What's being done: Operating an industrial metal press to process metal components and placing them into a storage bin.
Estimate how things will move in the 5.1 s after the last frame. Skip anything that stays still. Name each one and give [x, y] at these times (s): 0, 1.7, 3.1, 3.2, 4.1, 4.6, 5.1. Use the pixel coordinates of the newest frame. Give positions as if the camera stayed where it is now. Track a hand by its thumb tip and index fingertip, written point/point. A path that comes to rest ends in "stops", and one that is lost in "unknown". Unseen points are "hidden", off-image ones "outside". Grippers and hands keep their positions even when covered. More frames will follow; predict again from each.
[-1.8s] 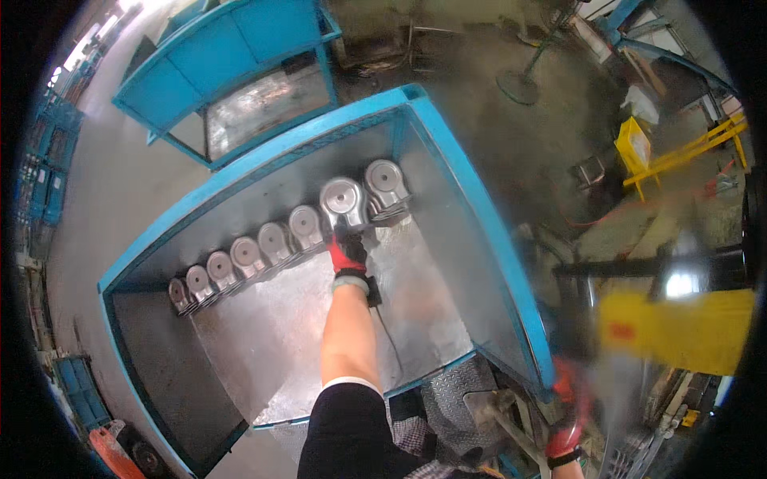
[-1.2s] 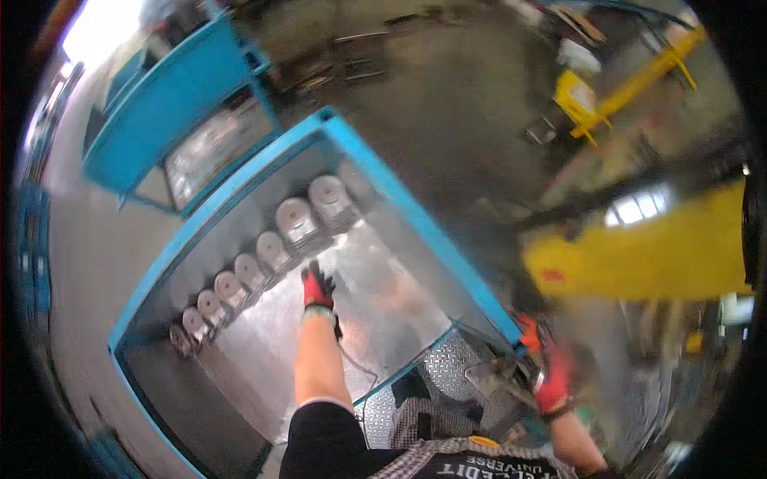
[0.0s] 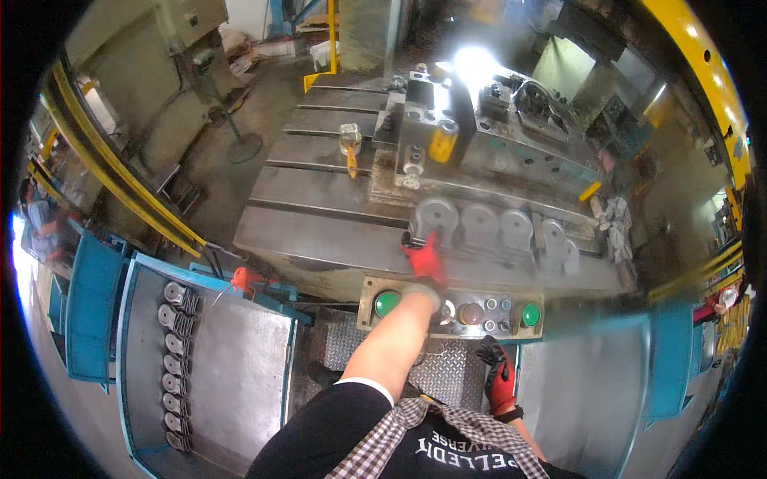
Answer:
round stamped metal bracket: [435, 222] [162, 341] stops
round stamped metal bracket: [478, 224] [478, 224] [478, 224] [478, 224] [365, 288] [193, 371] [161, 361]
left hand: [434, 236]/[408, 232] [173, 347]/[183, 341] [413, 311]/[420, 288] [467, 290]/[461, 261] [360, 301]/[362, 292] [216, 386]/[215, 386] [177, 372]/[183, 367]
right hand: [497, 361]/[494, 347] [300, 307]/[304, 294] [442, 327]/[439, 315] [494, 326]/[482, 314] [446, 296]/[429, 288] [300, 290]/[304, 277] [297, 288]/[309, 275]

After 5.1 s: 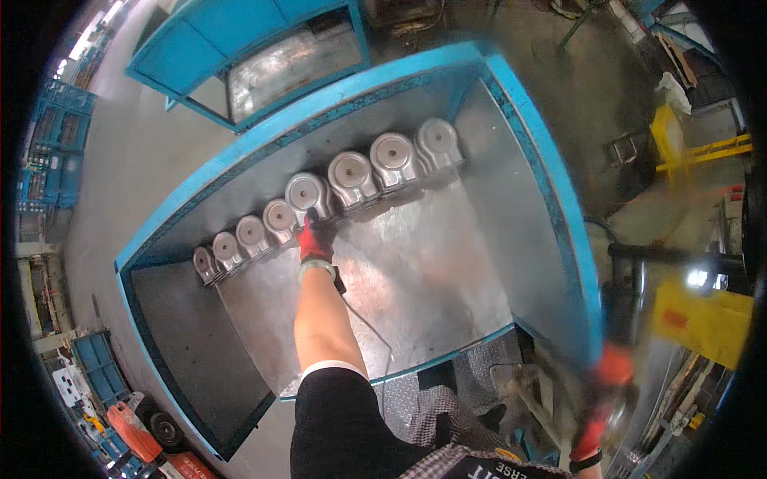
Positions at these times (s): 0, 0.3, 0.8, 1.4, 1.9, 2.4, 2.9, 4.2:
round stamped metal bracket: [636, 467] [636, 467] [636, 467] [636, 467] [634, 453] outside [350, 339] [279, 223]
left hand: [308, 209]/[323, 209] [313, 208]/[325, 212] [433, 351]/[434, 349] [587, 471]/[594, 463] [623, 449]/[626, 433] [583, 462]/[586, 456] [342, 329]/[347, 313] [345, 318]/[342, 334]
right hand: [602, 399]/[608, 384] [608, 397]/[610, 380] [574, 398]/[575, 385] outside outside outside [609, 406]/[606, 385] [578, 408]/[570, 394]

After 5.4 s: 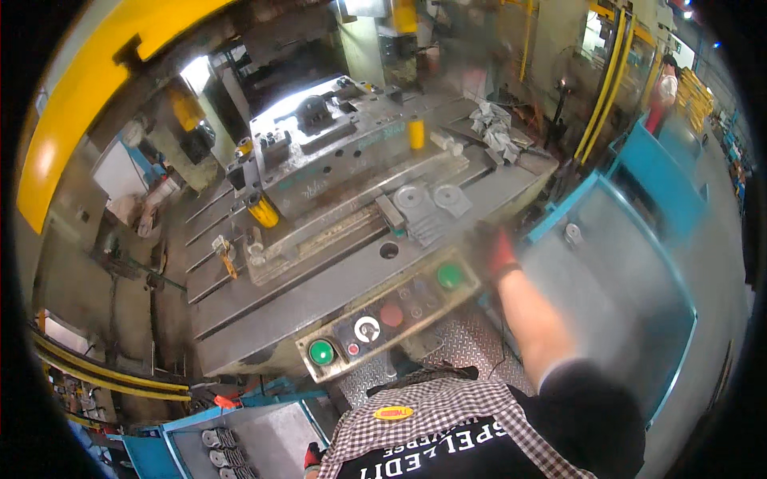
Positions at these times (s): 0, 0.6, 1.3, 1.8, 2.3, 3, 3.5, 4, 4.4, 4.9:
round stamped metal bracket: [451, 200] [448, 202] [339, 110] [310, 116] stops
left hand: [320, 439]/[318, 434] [278, 394]/[283, 394] [313, 399]/[316, 399] [322, 428]/[328, 429] [308, 371]/[303, 368] [345, 366]/[323, 363] [345, 367]/[321, 362] [338, 325]/[329, 332] [327, 117]/[293, 110] [311, 105]/[291, 104]
right hand: [491, 230]/[475, 222] [481, 198]/[457, 200] [400, 114]/[366, 113] [322, 105]/[307, 99] [417, 242]/[411, 243] [464, 300]/[454, 296] [461, 298]/[452, 296] [456, 299]/[447, 292] [454, 277]/[452, 271] [418, 234]/[417, 217]

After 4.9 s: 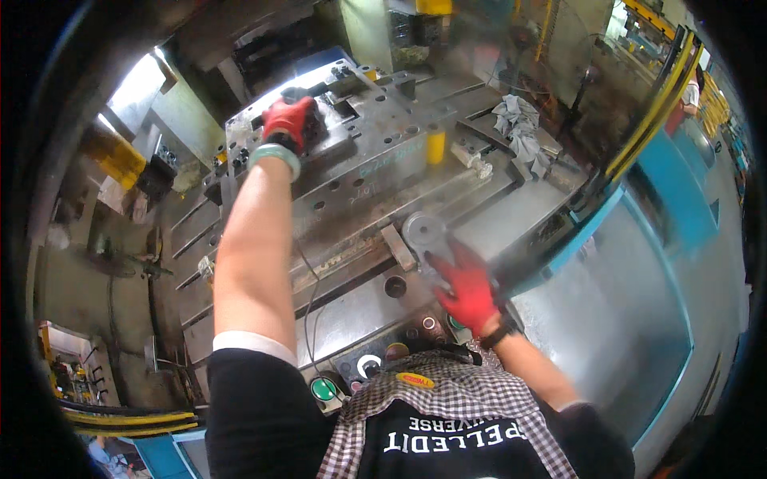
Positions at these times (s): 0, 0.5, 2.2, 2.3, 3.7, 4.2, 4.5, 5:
round stamped metal bracket: [300, 113] [325, 286] [356, 289] stops
round stamped metal bracket: [425, 236] [425, 233] [456, 216] [456, 214] [385, 141] [300, 114] [302, 116] hidden
left hand: [299, 102]/[275, 99] [322, 302]/[312, 276] [445, 293]/[442, 273] [438, 296]/[438, 277] [279, 371]/[283, 359] [270, 404]/[274, 395] [275, 382]/[278, 373] [351, 381]/[337, 378]
right hand: [435, 285]/[434, 261] [426, 275]/[421, 258] [504, 212]/[473, 216] [501, 209]/[471, 213] [452, 167]/[410, 156] [279, 131]/[281, 114] [348, 108]/[304, 118] [471, 317]/[466, 299]

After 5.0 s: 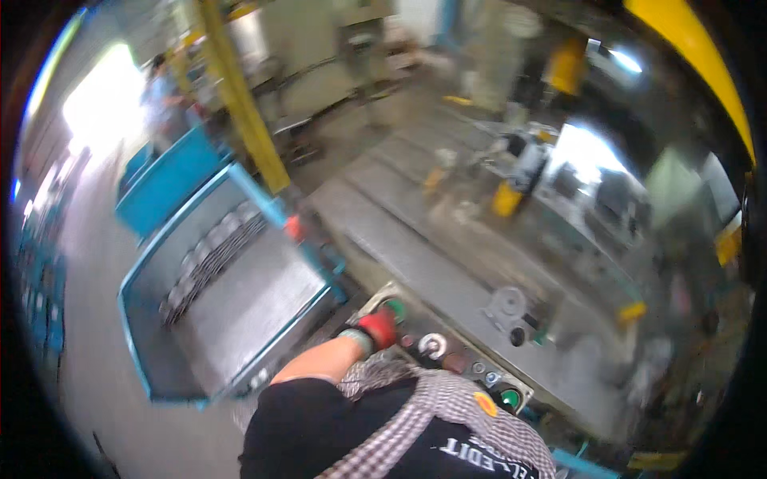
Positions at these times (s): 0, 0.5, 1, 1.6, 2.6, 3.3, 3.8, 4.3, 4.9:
round stamped metal bracket: hidden hidden hidden hidden [606, 160] [514, 303] [519, 308] [517, 308] [525, 314]
round stamped metal bracket: hidden hidden [578, 353] [578, 353] [578, 352] [579, 361] [620, 217] [613, 190] [613, 190]
left hand: [398, 332]/[391, 318] [403, 328]/[391, 319] [386, 333]/[379, 304] [422, 310]/[413, 296] [612, 165]/[610, 160] [499, 330]/[506, 298] [508, 339]/[512, 306] [503, 313]/[496, 296] [432, 297]/[431, 295]
right hand: [507, 407]/[515, 396] [504, 410]/[511, 395] [489, 422]/[494, 405] [486, 419]/[494, 404] [590, 375]/[581, 358] [600, 394]/[589, 371] [631, 256]/[631, 241] [639, 198]/[627, 182] [544, 378]/[539, 365]

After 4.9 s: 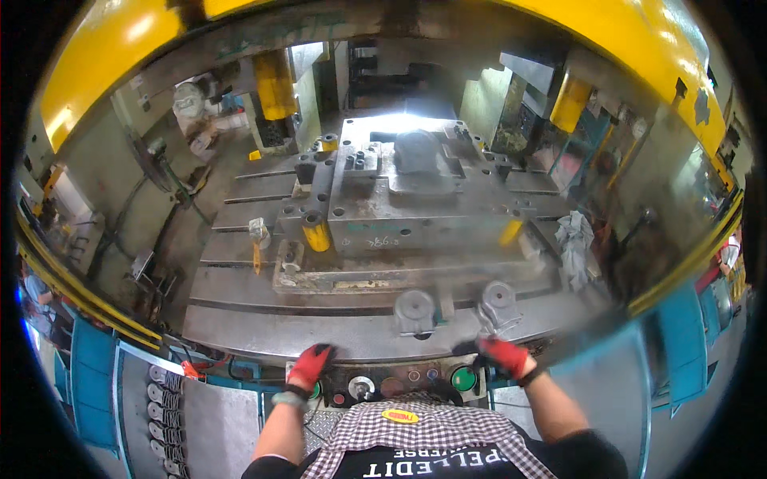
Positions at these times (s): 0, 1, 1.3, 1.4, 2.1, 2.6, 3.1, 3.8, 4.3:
round stamped metal bracket: [418, 156] [418, 156] [418, 156] [418, 156] [418, 156] [410, 144] [376, 159] [415, 307] [414, 308]
round stamped metal bracket: [499, 303] [499, 303] [499, 303] [499, 303] [499, 303] [499, 303] [502, 302] [518, 296] [432, 158]
left hand: [329, 351]/[330, 348] [315, 402]/[305, 392] [315, 398]/[306, 388] [314, 400]/[304, 390] [284, 353]/[265, 350] [438, 163]/[412, 135] [373, 144]/[388, 133] [437, 334]/[421, 304] [417, 334]/[400, 305]
right hand: [474, 348]/[464, 339] [469, 396]/[454, 381] [469, 394]/[457, 382] [473, 400]/[457, 381] [458, 396]/[453, 380] [500, 360]/[491, 354] [523, 307]/[502, 296] [555, 313]/[527, 300] [477, 170]/[450, 157]

